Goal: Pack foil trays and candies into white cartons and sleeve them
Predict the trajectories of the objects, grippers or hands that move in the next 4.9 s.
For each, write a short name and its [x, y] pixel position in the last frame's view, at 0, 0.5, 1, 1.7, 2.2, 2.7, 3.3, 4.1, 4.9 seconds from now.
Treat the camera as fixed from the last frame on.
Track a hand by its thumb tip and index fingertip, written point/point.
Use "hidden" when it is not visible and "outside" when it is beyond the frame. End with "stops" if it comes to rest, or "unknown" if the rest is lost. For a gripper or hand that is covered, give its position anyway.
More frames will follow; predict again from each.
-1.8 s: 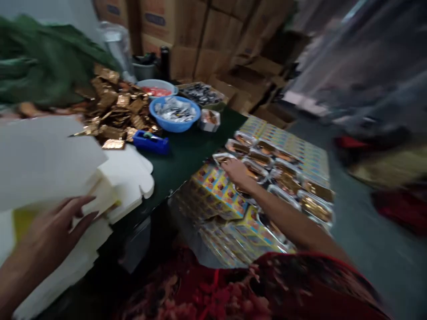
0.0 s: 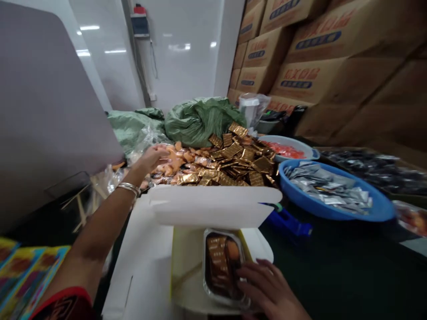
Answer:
yellow printed carton with white inside: [210, 242] [210, 242] [210, 242] [210, 242] [210, 242] [211, 239] [208, 271] [208, 265] [209, 266]
foil tray with gold packet: [224, 265] [224, 270] [228, 271] [230, 274] [232, 279] [231, 297] stops
wrapped orange candy: hidden [189, 283] [188, 276] [196, 267] [191, 276] [189, 287] stops
left hand: [168, 154]/[170, 152] [172, 274]/[194, 262] [180, 269]/[185, 265] [188, 270]/[182, 273] [176, 272]/[171, 279] [162, 225]/[156, 222] [171, 278]/[172, 242] [159, 306]/[155, 273] outside/[233, 301]
right hand: [246, 306]/[235, 286] [237, 315]/[235, 309] outside/[241, 315] outside outside [273, 232]/[273, 229] [259, 259]/[249, 254] [265, 269]/[252, 258] [259, 290]/[246, 252]

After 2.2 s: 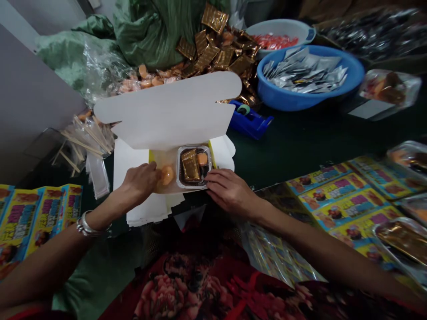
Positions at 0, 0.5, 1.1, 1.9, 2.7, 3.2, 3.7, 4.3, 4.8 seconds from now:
yellow printed carton with white inside: [177, 140] [174, 145] [178, 168] [179, 164] [179, 165] [176, 171] [181, 175] [167, 166] [168, 157]
foil tray with gold packet: [194, 166] [191, 174] [191, 174] [191, 174] [191, 174] [191, 174] hidden hidden hidden
left hand: [156, 175]/[155, 181] [129, 146]/[126, 147] [152, 179]/[149, 159] [143, 192]/[139, 179] [192, 190]/[197, 178] [145, 174]/[144, 161] [139, 182]/[151, 173] [170, 181]/[175, 174] [142, 177]/[154, 164]
right hand: [206, 189]/[204, 189] [224, 122]/[227, 121] [212, 146]/[207, 147] [217, 152]/[210, 150] [212, 166]/[205, 146] [212, 177]/[200, 149] [207, 171]/[204, 159] [191, 199]/[191, 178] [190, 166]/[184, 165]

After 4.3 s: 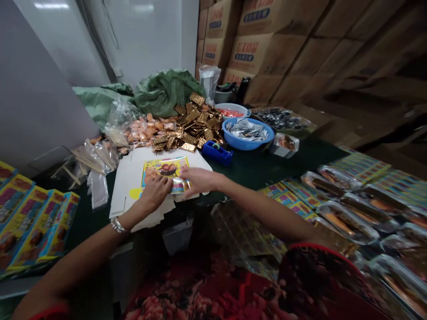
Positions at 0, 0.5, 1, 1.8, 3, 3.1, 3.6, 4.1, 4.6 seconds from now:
yellow printed carton with white inside: [165, 176] [165, 171] [164, 158] [166, 170] [173, 171] [177, 169] stops
left hand: [167, 188]/[170, 184] [143, 185]/[154, 177] [153, 153]/[154, 154] [131, 167]/[142, 161] [160, 173]/[164, 153] [164, 172]/[167, 155] [164, 173]/[166, 158] [164, 171]/[172, 156] [165, 170]/[172, 156]
right hand: [183, 198]/[183, 184] [182, 176]/[178, 177] [177, 153]/[173, 146] [166, 168]/[166, 162] [173, 169]/[169, 163] [188, 166]/[176, 161] [195, 155]/[188, 155] [201, 159]/[194, 161] [200, 156]/[195, 155]

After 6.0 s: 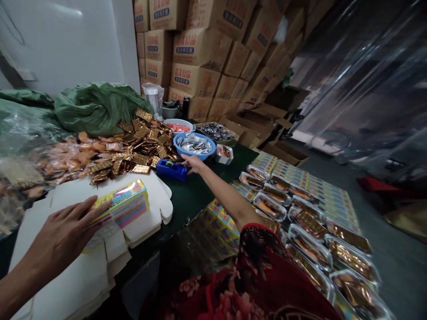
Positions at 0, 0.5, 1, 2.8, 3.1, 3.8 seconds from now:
left hand: [93, 219]/[113, 202] [94, 219]/[110, 199] [108, 234]/[122, 214] [104, 225]/[113, 206] [101, 225]/[104, 200] [102, 227]/[103, 219]
right hand: [180, 155]/[184, 163] [186, 170]/[189, 171] [148, 213]/[152, 214] [184, 169]/[188, 171] [188, 171]/[192, 175] [105, 235]/[103, 230]

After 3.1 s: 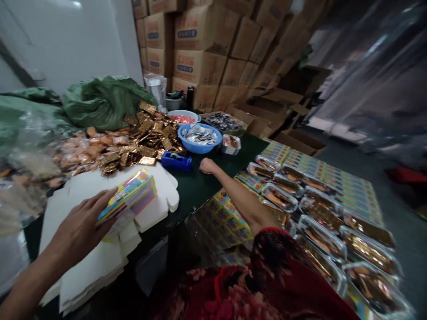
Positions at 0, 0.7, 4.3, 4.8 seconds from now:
left hand: [114, 210]/[115, 188] [113, 210]/[115, 203] unknown
right hand: [195, 161]/[199, 165] [116, 217]/[115, 213] unknown

